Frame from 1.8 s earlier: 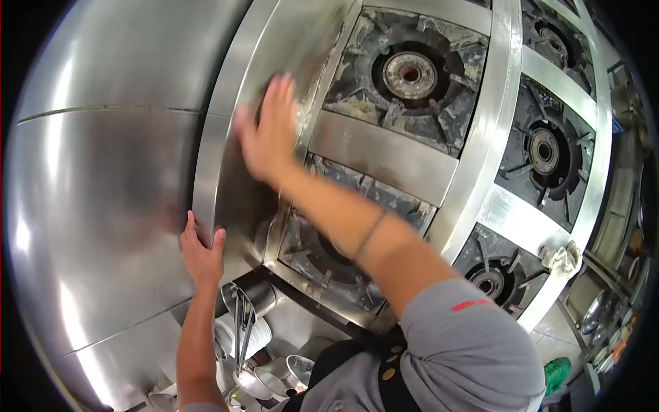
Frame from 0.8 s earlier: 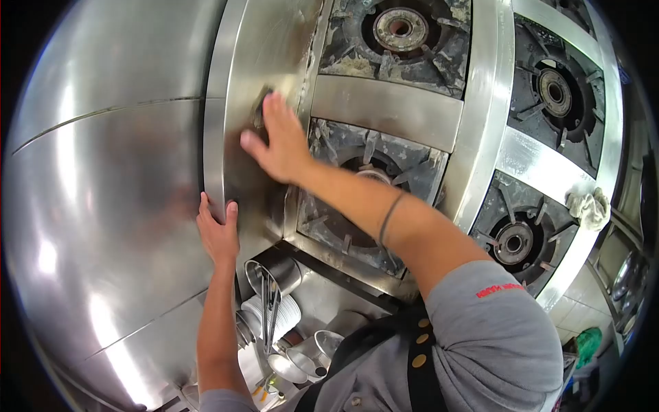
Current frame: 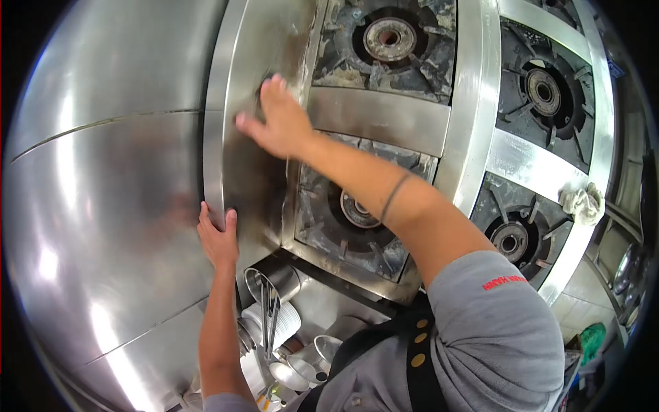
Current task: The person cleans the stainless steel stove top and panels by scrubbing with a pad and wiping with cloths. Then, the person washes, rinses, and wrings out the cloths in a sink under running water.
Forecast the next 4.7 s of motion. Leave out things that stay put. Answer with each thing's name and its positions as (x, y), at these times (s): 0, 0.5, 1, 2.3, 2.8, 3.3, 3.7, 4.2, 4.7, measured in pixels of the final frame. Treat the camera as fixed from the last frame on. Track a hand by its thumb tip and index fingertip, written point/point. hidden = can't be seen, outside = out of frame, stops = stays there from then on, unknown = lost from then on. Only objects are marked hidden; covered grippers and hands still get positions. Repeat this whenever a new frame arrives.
dark scouring pad: (266, 88) (286, 71) (260, 92) (261, 82) (282, 22) outside outside outside outside
right hand: (242, 131)/(269, 86) (286, 77)/(296, 50) (268, 103)/(260, 92) (265, 90)/(262, 75) (246, 49)/(285, 23) outside outside outside outside

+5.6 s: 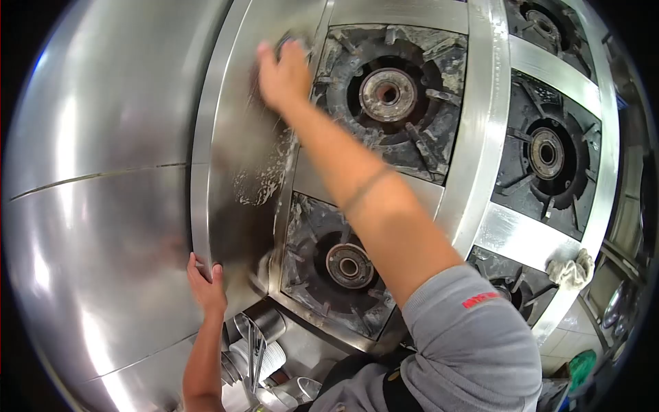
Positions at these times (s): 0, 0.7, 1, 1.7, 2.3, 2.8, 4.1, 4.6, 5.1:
dark scouring pad: (288, 44) (291, 42) (292, 40) (271, 88) (259, 139) (283, 132) (278, 154) (304, 345) (320, 381)
left hand: (219, 265)/(192, 254) (218, 264)/(191, 254) (218, 263)/(192, 253) (215, 262)/(194, 254) (219, 260)/(194, 252) (218, 262)/(192, 256) (215, 271)/(186, 264) (215, 338)/(197, 324) outside
right hand: (256, 58)/(290, 49) (260, 54)/(293, 40) (261, 50)/(295, 41) (239, 114)/(278, 87) (240, 189)/(262, 144) (245, 166)/(282, 137) (273, 183)/(275, 167) (298, 378)/(286, 370) (343, 408)/(331, 403)

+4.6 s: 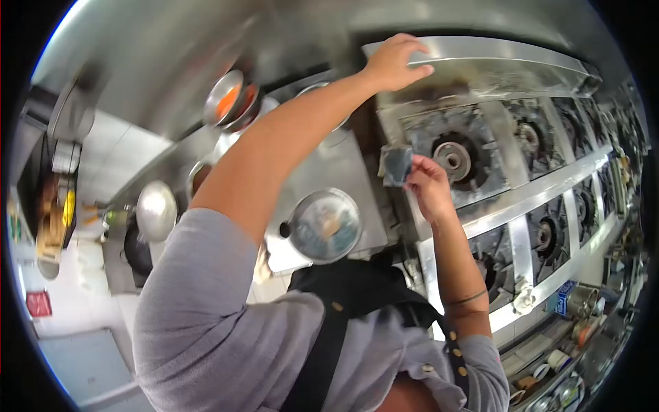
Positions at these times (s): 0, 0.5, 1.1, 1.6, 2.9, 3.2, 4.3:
dark scouring pad: (395, 165) (327, 216) stops
grey-white cloth: (524, 298) (524, 298) (525, 294) (579, 159) (467, 92) (472, 94) (522, 77)
frayed cream rag: (263, 263) (263, 263) (243, 248) (397, 62) (394, 63) (396, 64) (397, 58)
left hand: (430, 73)/(426, 52) (230, 269)/(228, 268) (236, 236)/(231, 226) (399, 45)/(397, 38) (403, 51)/(396, 47) stops
right hand: (407, 175)/(403, 158) (400, 247)/(400, 230) (530, 290)/(527, 310) (576, 168)/(581, 164) (456, 99)/(474, 94) (473, 99)/(474, 102) (518, 64)/(517, 67)

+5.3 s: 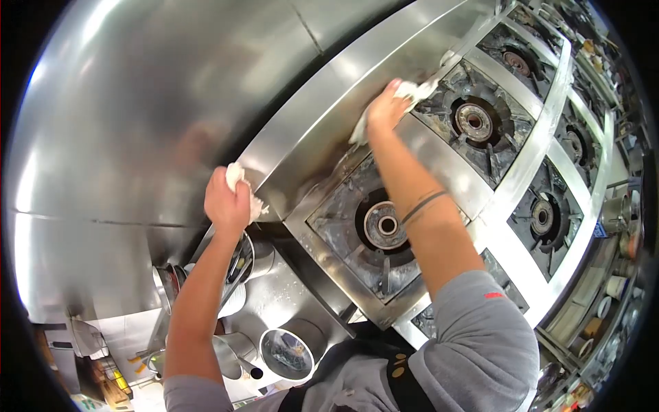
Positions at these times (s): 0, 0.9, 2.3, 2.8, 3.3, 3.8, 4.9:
grey-white cloth: (404, 98) (293, 248) (366, 313) (379, 314) (407, 287) (451, 241) (475, 219)
frayed cream rag: (245, 193) (245, 189) (249, 217) (249, 192) (245, 192) (253, 209) (257, 196)
left hand: (240, 181)/(232, 175) (240, 182)/(229, 175) (233, 190)/(223, 186) (239, 176)/(229, 168) (239, 175)/(227, 170) (238, 180)/(226, 178) (233, 169)/(216, 170)
right hand: (396, 81)/(405, 97) (294, 235)/(294, 231) (385, 339)/(376, 330) (339, 318)/(336, 301) (439, 290)/(433, 275) (452, 248)/(459, 235) (486, 227)/(485, 214)

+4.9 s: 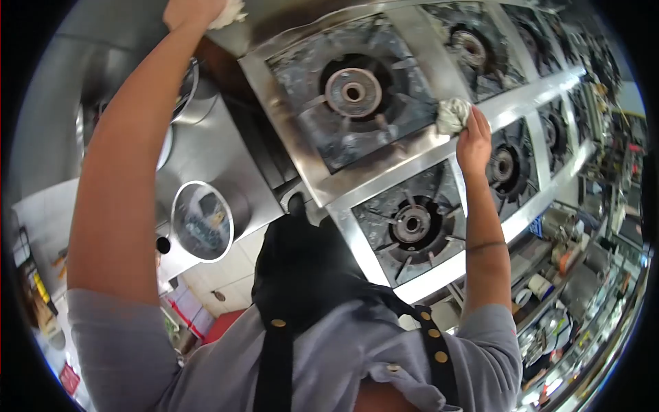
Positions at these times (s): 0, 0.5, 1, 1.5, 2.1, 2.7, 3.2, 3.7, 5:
grey-white cloth: (453, 115) (401, 141) (336, 174) (451, 104) (450, 97) (477, 109) (475, 101) (494, 101) (253, 56)
frayed cream rag: (229, 12) (227, 8) (226, 3) outside outside (220, 2) (219, 1) (219, 2) hidden

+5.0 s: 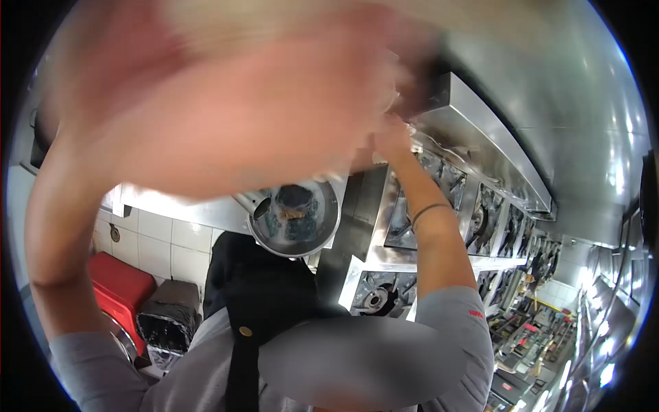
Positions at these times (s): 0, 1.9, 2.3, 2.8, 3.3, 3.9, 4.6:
grey-white cloth: (409, 132) (414, 111) (445, 84) (387, 148) (354, 311) (365, 410) (410, 367)
frayed cream rag: hidden (159, 261) (160, 252) (158, 248) (198, 279) outside (398, 398)
left hand: (225, 87)/(289, 23) (151, 250)/(147, 250) (154, 242)/(152, 240) (161, 235)/(157, 233) (212, 271)/(203, 262) (350, 410)/(352, 402) (428, 362)/(424, 356)
right hand: (379, 133)/(382, 133) (396, 109)/(401, 95) (441, 89)/(447, 71) (380, 171)/(382, 152) (357, 321)/(365, 311) outside (396, 404)/(402, 398)

